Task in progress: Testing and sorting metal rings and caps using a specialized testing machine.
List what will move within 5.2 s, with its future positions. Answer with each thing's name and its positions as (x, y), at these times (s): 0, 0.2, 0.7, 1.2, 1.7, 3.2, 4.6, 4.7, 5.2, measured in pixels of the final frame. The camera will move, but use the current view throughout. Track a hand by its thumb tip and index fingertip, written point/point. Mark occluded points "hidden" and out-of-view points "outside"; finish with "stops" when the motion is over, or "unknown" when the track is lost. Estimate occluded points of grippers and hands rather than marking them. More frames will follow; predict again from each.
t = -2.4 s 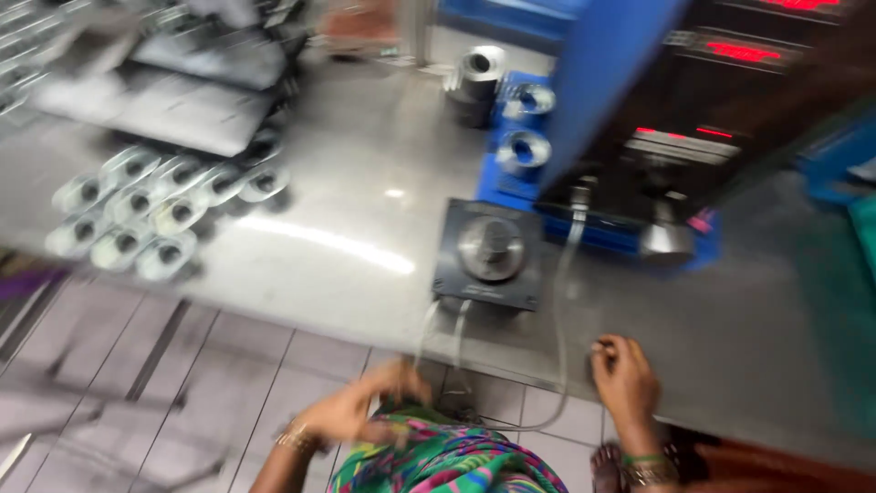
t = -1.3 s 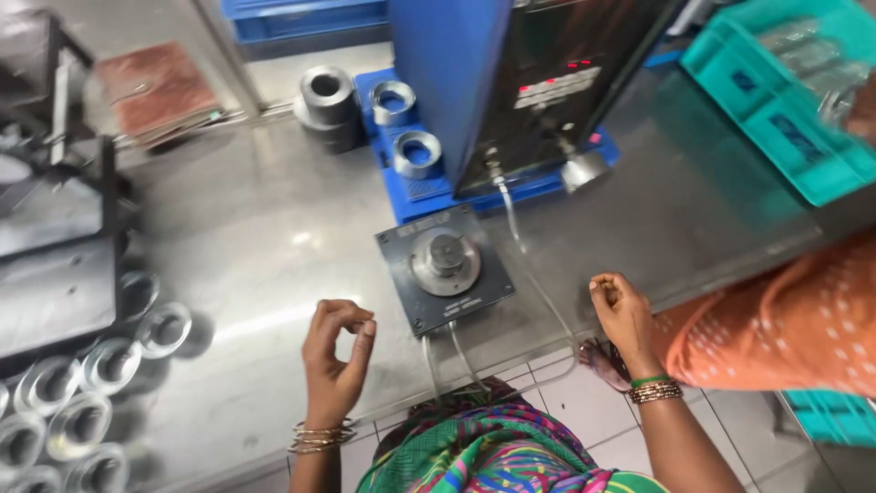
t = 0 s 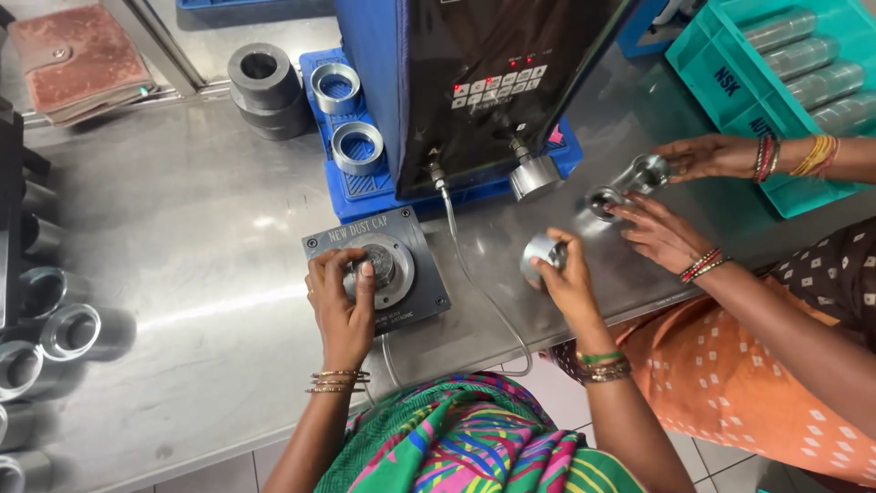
silver metal ring cap: (543, 257) (538, 202) (542, 200) (538, 208) (541, 199) (369, 264) (365, 258) (355, 250) (260, 298)
silver metal ring cap: hidden hidden hidden hidden hidden (564, 206) (528, 230) (491, 229) (366, 260)
left hand: (370, 268)/(360, 254) (369, 267)/(359, 254) (367, 267)/(359, 255) (366, 269)/(357, 258) (368, 270)/(357, 258) (324, 274)/(336, 257) (399, 280)/(350, 231) (391, 266)/(337, 221) (291, 296)/(244, 276)
right hand: (531, 261)/(552, 233) (529, 209)/(561, 186) (534, 197)/(565, 180) (532, 205)/(562, 189) (539, 192)/(563, 180) (545, 227)/(568, 216) (527, 221)/(547, 194) (478, 242)/(501, 199) (458, 247)/(470, 220)

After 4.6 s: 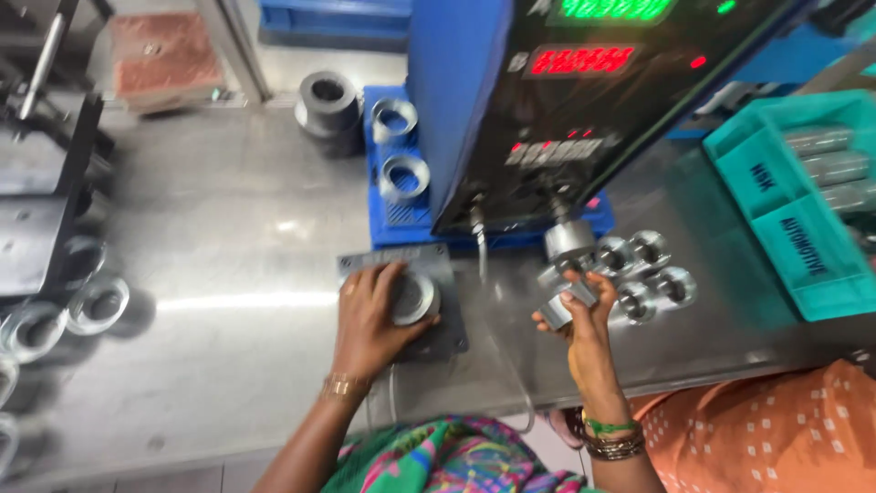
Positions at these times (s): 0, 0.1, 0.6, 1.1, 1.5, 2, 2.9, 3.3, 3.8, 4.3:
silver metal ring cap: (411, 296) (408, 287) (297, 311) (240, 269) stops
silver metal ring cap: (568, 301) (535, 294) (419, 300) (419, 300) (419, 300) (424, 302) (275, 304) (264, 305) stops
silver metal ring cap: hidden hidden hidden (551, 325) (586, 279) (585, 280) (415, 307) stops
silver metal ring cap: hidden hidden hidden hidden hidden hidden (607, 319) (565, 324) (588, 270) (544, 307)
left hand: (435, 322)/(401, 267) (432, 308)/(395, 256) (323, 315)/(286, 287) (407, 287)/(384, 256) (400, 288)/(384, 264) (432, 316)/(406, 279) (316, 310)/(292, 289) (406, 287)/(397, 267) (396, 287)/(399, 274) (440, 321)/(412, 268)
right hand: (566, 292)/(587, 269) (517, 302)/(545, 266) (494, 302)/(509, 278) (537, 331)/(564, 302) (570, 285)/(610, 270) (613, 279)/(581, 270) (565, 313)/(590, 301) (551, 330)/(579, 303) (618, 270)/(582, 263) (530, 317)/(550, 283)

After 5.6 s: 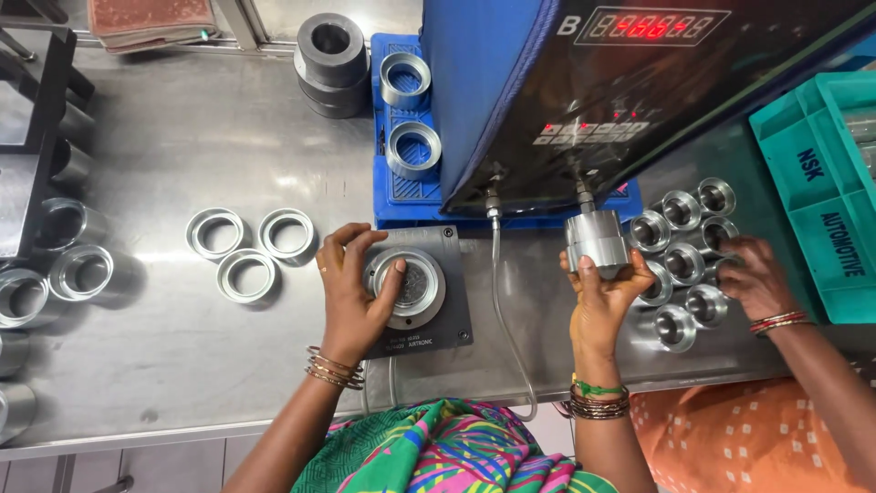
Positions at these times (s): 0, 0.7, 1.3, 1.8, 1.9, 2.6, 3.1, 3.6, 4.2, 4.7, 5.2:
silver metal ring cap: (407, 282) (407, 282) (413, 282) (284, 288) (300, 298) (288, 253) stops
silver metal ring cap: (597, 251) (596, 243) (594, 287) (398, 278) (403, 278) (403, 278) (403, 278) (412, 280) (285, 327) (242, 258) (242, 258)
silver metal ring cap: hidden hidden hidden (620, 295) (620, 295) (578, 287) (597, 241) (580, 301) (411, 278) stops
silver metal ring cap: hidden hidden hidden (647, 338) (647, 338) (647, 338) (647, 338) (647, 338) (647, 338) (579, 313) (604, 248)
left hand: (400, 266)/(380, 235) (403, 266)/(388, 239) (441, 306)/(418, 246) (326, 295)/(284, 258) (334, 307)/(298, 267) (407, 263)/(385, 225) (402, 265)/(382, 228) (437, 306)/(411, 241) (320, 334)/(279, 296) (331, 233)/(303, 205) (413, 263)/(393, 228)
right hand: (580, 263)/(625, 251) (585, 241)/(624, 228) (595, 281)/(604, 268) (384, 313)/(397, 249) (425, 306)/(441, 247) (552, 295)/(587, 270) (637, 253)/(603, 247) (554, 303)/(601, 270) (470, 296)/(496, 257) (772, 359)/(765, 344) (717, 346)/(679, 326)

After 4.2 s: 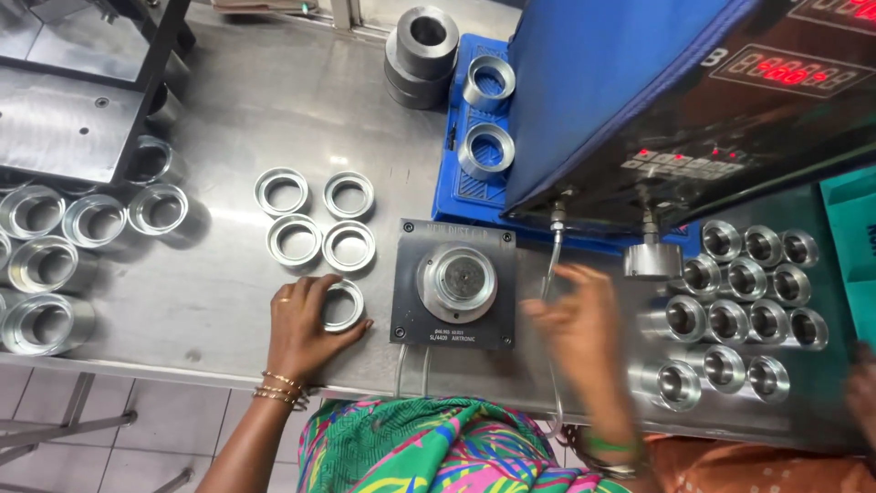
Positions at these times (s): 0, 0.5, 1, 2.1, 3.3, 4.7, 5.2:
silver metal ring cap: (338, 304) (331, 220) stops
silver metal ring cap: (463, 277) (463, 277) (463, 277) (364, 254) (272, 246) stops
silver metal ring cap: (677, 382) (606, 347) (646, 287) (464, 273) (468, 279) (364, 285) (335, 241)
silver metal ring cap: hidden hidden (707, 369) (707, 369) (649, 283) (460, 278) (460, 278)
silver metal ring cap: hidden hidden hidden (673, 366) (673, 366) (673, 366) (619, 334)
left hand: (367, 317)/(337, 273) (399, 223)/(379, 191) (477, 265)/(464, 227) (408, 273)/(368, 226) (471, 267)/(459, 238) (387, 310)/(369, 264) (425, 241)/(409, 215)
right hand: (522, 307)/(554, 274) (808, 432)/(802, 415) (752, 407)/(714, 379) (443, 296)/(470, 239) (643, 278)/(686, 282) (565, 305)/(590, 291) (598, 330)/(640, 310)

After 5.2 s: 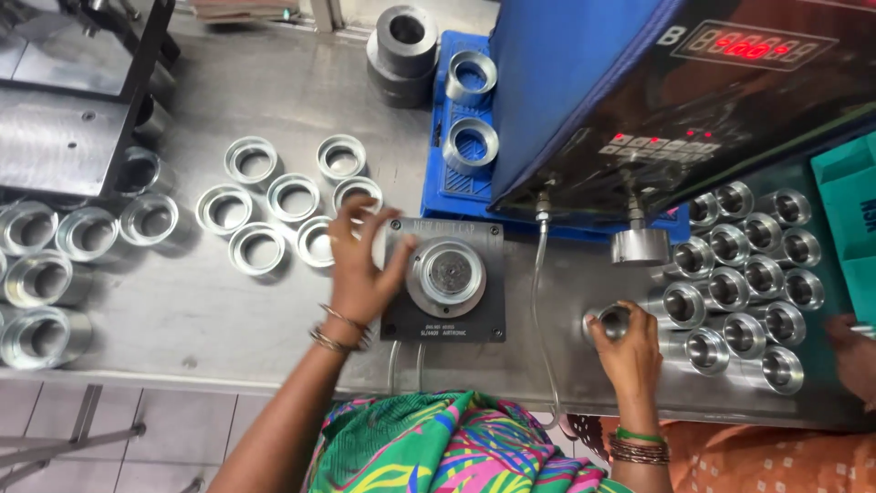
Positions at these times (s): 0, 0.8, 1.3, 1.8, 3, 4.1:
silver metal ring cap: (610, 325) (638, 269) (638, 274) (634, 271) (650, 270) (646, 289)
left hand: (408, 239)/(391, 212) (449, 262)/(440, 242) (449, 263)/(440, 243) (498, 283)/(489, 260) (649, 225)/(645, 228) (633, 296)/(635, 269)
right hand: (590, 321)/(632, 300) (623, 279)/(668, 268) (633, 276)/(667, 266) (653, 271)/(659, 262) (623, 270)/(670, 258) (638, 299)/(657, 273)

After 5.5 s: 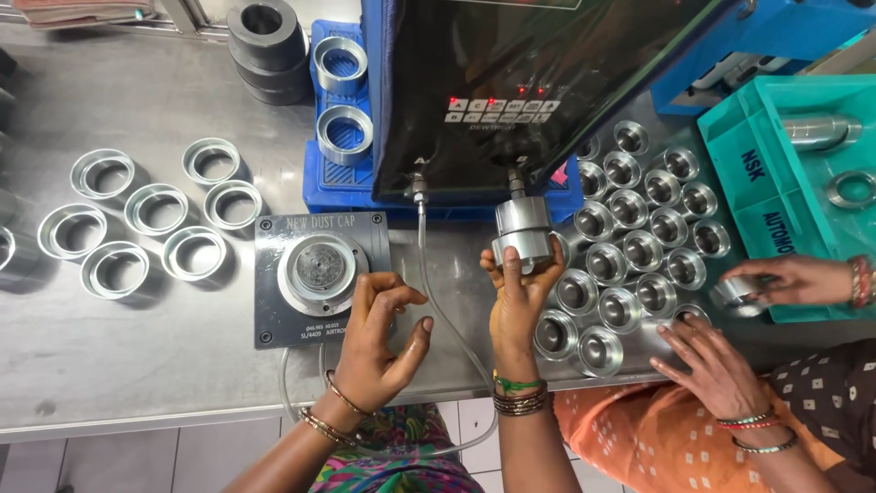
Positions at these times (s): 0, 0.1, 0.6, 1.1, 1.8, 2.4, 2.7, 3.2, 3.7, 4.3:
silver metal ring cap: (320, 266) (320, 266) (320, 266) (320, 266) (339, 267) (217, 324) (170, 299) stops
silver metal ring cap: (524, 246) (523, 246) (525, 243) (524, 233) (489, 294) (325, 266) stops
silver metal ring cap: (554, 334) (554, 334) (554, 334) (554, 334) (554, 334) (542, 341) (536, 344) (528, 245) stops
left hand: (425, 323)/(418, 297) (423, 323)/(418, 296) (414, 322)/(410, 298) (392, 307)/(384, 285) (371, 293)/(348, 224) (257, 336)/(231, 294) (253, 246)/(241, 216) (305, 250)/(294, 223) (315, 244)/(307, 228) (345, 279)/(313, 238)
right hand: (509, 253)/(547, 234) (510, 251)/(548, 233) (515, 250)/(554, 232) (531, 238)/(555, 218) (494, 287)/(507, 259) (497, 304)/(520, 298) (512, 353)/(545, 335) (515, 256)/(559, 244) (513, 243)/(551, 233) (567, 235)/(521, 224)

